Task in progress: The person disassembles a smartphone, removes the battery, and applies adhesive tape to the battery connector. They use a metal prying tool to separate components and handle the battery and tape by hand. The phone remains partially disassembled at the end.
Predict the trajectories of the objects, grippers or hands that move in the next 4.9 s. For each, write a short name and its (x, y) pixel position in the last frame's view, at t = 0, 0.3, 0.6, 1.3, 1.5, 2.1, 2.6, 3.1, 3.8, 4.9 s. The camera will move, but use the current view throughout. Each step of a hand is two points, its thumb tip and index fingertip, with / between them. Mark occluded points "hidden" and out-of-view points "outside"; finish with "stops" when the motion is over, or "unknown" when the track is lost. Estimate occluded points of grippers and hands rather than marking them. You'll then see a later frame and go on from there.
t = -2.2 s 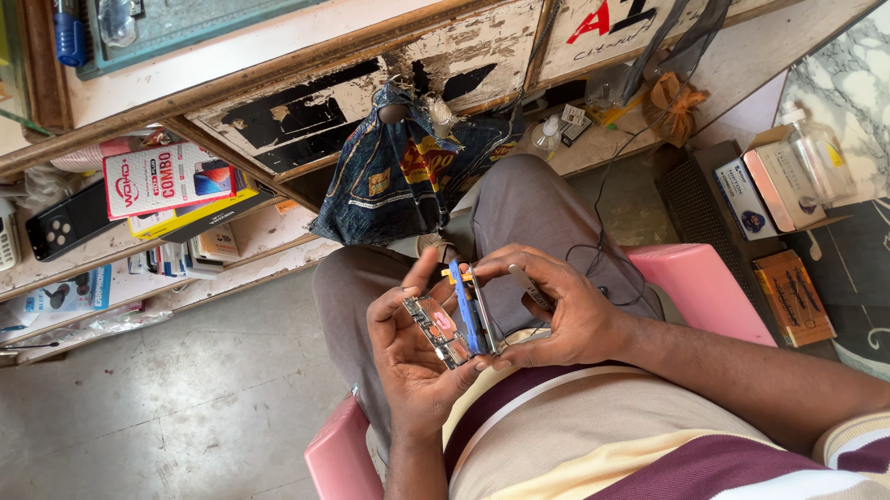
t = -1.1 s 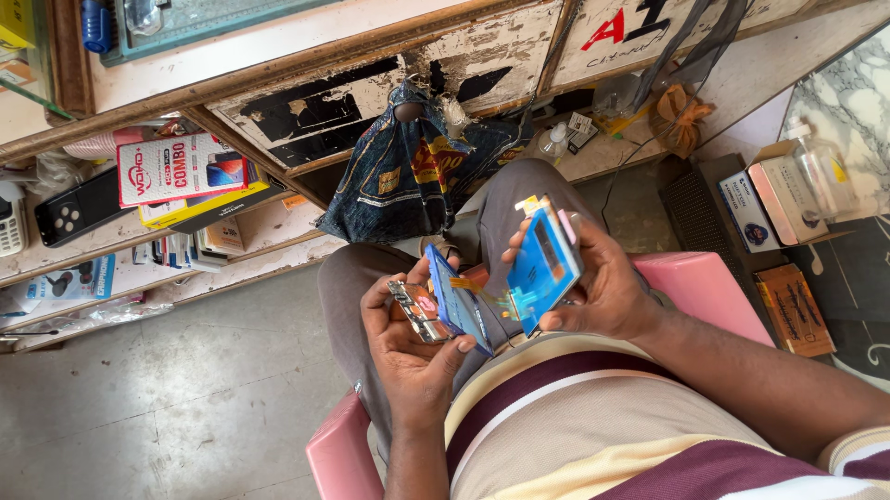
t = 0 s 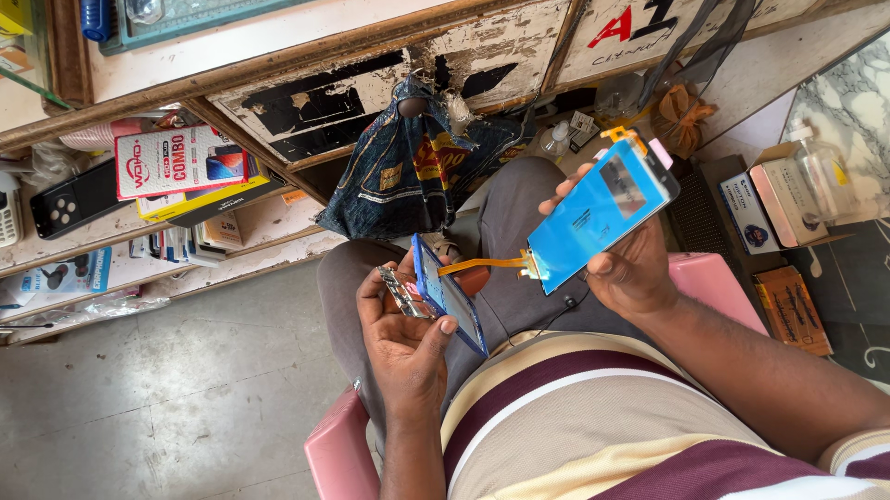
blue phone chassis with circuit board: (441, 294) (441, 294) (440, 295) (449, 281) (445, 284) (445, 303) (364, 242) (326, 200) outside outside
blue-backed phone display with orange flex cable: (601, 212) (607, 203) (605, 203) (614, 191) (616, 192) (640, 176) (580, 204) (572, 205) (576, 196) (569, 200)
left hand: (453, 318)/(390, 267) (452, 318)/(388, 264) (446, 318)/(387, 262) (481, 318)/(411, 266) (480, 322)/(404, 269) (457, 323)/(400, 266) (400, 262)/(336, 186) (361, 226)/(314, 162) outside outside
right hand: (600, 264)/(590, 166) (615, 241)/(593, 156) (616, 240)/(591, 159) (624, 230)/(602, 147) (628, 232)/(601, 149) (653, 222)/(629, 127) (601, 228)/(563, 169) (591, 226)/(561, 168) (597, 215)/(563, 161) (591, 214)/(554, 167)

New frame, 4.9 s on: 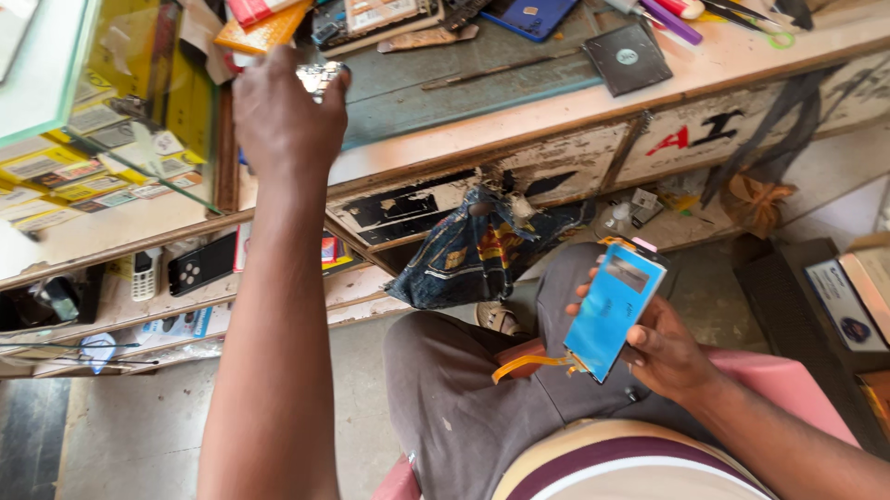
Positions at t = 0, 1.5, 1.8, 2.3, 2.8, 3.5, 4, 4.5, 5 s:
blue phone chassis with circuit board: (317, 83) (268, 255) stops
blue-backed phone display with orange flex cable: (613, 311) (528, 357) (528, 358) (527, 364) (527, 367) (524, 367) (505, 359) (495, 369) (504, 374)
left hand: (345, 76)/(294, 59) (489, 344)/(493, 340) (480, 347)/(490, 345) (475, 348)/(490, 349) (471, 344)/(486, 333) (500, 359)/(507, 346) (482, 351)/(490, 342) (488, 361)/(505, 330) (508, 367)/(519, 337)
right hand: (634, 332)/(600, 274) (564, 353)/(555, 357) (564, 352)/(557, 358) (560, 356)/(551, 363) (553, 360)/(546, 366) (554, 357)/(544, 365) (548, 367)/(535, 357) (545, 371)/(534, 362) (538, 355)/(540, 346)

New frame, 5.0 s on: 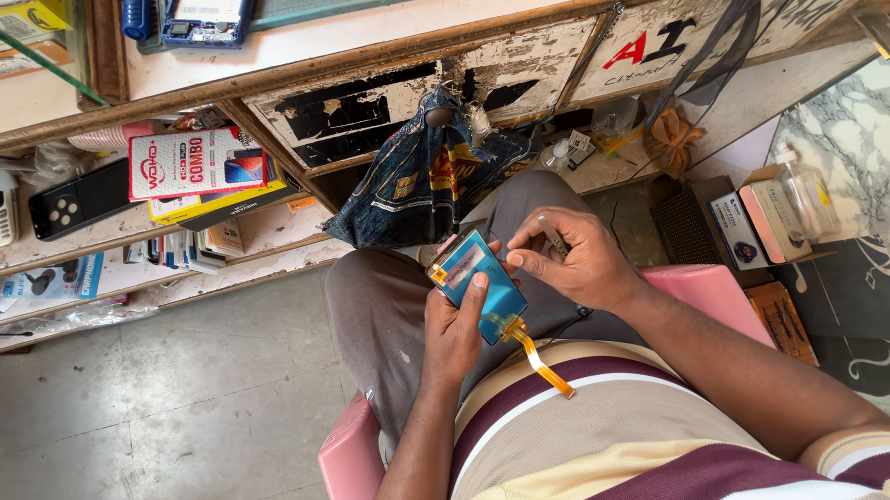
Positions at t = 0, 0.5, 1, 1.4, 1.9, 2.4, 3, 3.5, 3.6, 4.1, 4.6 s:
blue-backed phone display with orange flex cable: (477, 286) (455, 278) (437, 279) (434, 282) (433, 283) (458, 286) (483, 294) (492, 292) stops
metal tweezers used for prying: (552, 239) (603, 219) (546, 258) (539, 267) (564, 242) (552, 245) (513, 242) (519, 238) stops
left hand: (483, 275)/(491, 249) (447, 266)/(464, 239) (431, 273)/(439, 237) (418, 271)/(435, 236) (412, 270)/(433, 235) (443, 274)/(462, 238) (483, 289)/(497, 263) (489, 285)/(504, 257) stops
right hand: (515, 259)/(517, 251) (568, 240)/(557, 237) (514, 281)/(512, 269) (508, 287)/(504, 281) (536, 247)/(518, 262) (512, 267)/(511, 255) (489, 256)/(490, 243) (496, 254)/(495, 237) stops

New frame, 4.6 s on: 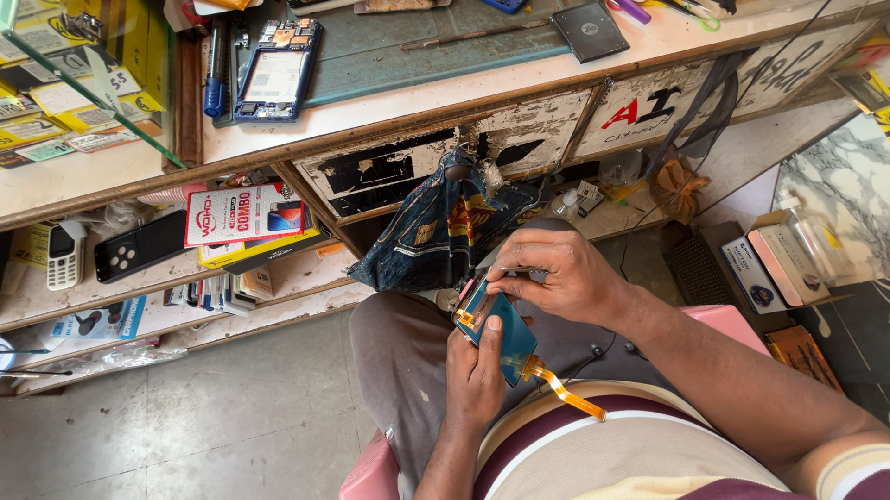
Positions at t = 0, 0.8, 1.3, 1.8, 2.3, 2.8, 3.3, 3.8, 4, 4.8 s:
blue-backed phone display with orange flex cable: (496, 328) (497, 334) (497, 336) (495, 336) (493, 334) (490, 334) (484, 332) (485, 331) (484, 330) (452, 323)
metal tweezers used for prying: (520, 274) (519, 268) (519, 266) (514, 275) (526, 284) (526, 295) (522, 298) (521, 300) (521, 295) (533, 311)
left hand: (493, 317)/(508, 296) (493, 318)/(506, 295) (494, 320)/(508, 297) (490, 320)/(504, 299) (488, 324)/(506, 309) (485, 323)/(497, 303) (480, 322)/(496, 303) (481, 319)/(496, 306) (480, 320)/(491, 295) (425, 310)/(435, 270)
right hand: (498, 288)/(493, 275) (494, 293)/(496, 276) (492, 294)/(497, 279) (494, 293)/(496, 284) (494, 302)/(484, 280) (491, 300)/(483, 280) (486, 298)/(476, 281) (488, 297)/(476, 280) (484, 296)/(478, 279) (515, 357)/(516, 326)

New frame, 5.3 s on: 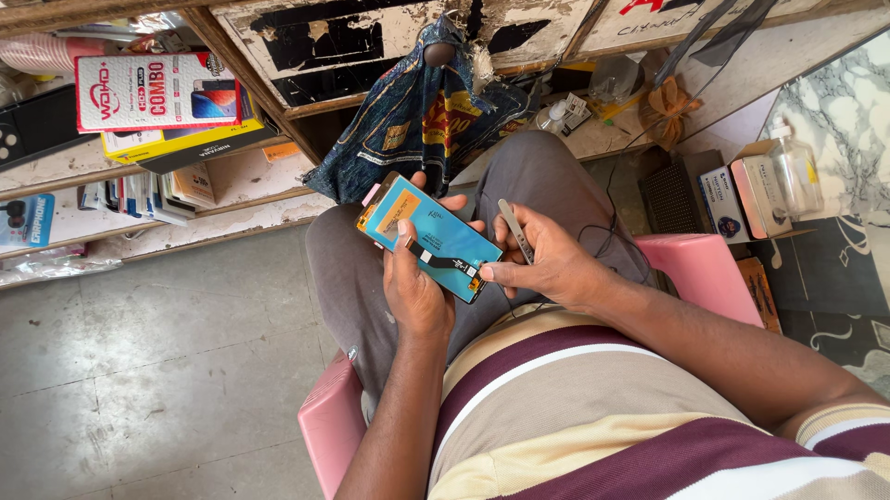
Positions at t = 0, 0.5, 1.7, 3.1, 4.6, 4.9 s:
blue-backed phone display with orange flex cable: (430, 237) (431, 233) (428, 229) (418, 230) (509, 271) (512, 266)
metal tweezers used for prying: (516, 232) (519, 228) (524, 222) (527, 226) (548, 262) (555, 248)
left hand: (397, 222)/(415, 180) (436, 229)/(415, 177) (465, 240)/(405, 173) (445, 232)/(394, 179) (521, 284)/(517, 265) (509, 273)/(511, 258)
right hand: (484, 272)/(496, 243) (485, 264)/(502, 242) (488, 258)/(494, 227) (498, 243)/(477, 232) (525, 284)/(525, 259) (532, 293)/(528, 250)

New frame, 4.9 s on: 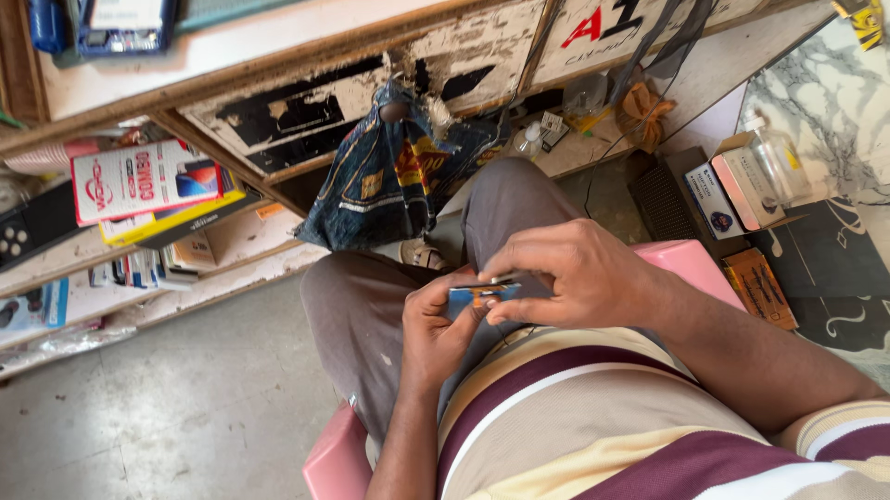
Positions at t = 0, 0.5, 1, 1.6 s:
blue-backed phone display with orange flex cable: (483, 293) (435, 279) (354, 169) (313, 116)
metal tweezers used for prying: (506, 279) (548, 72) outside outside
left hand: (485, 298)/(485, 283) (440, 254)/(434, 247) (340, 121)/(334, 113) (273, 50)/(263, 47)

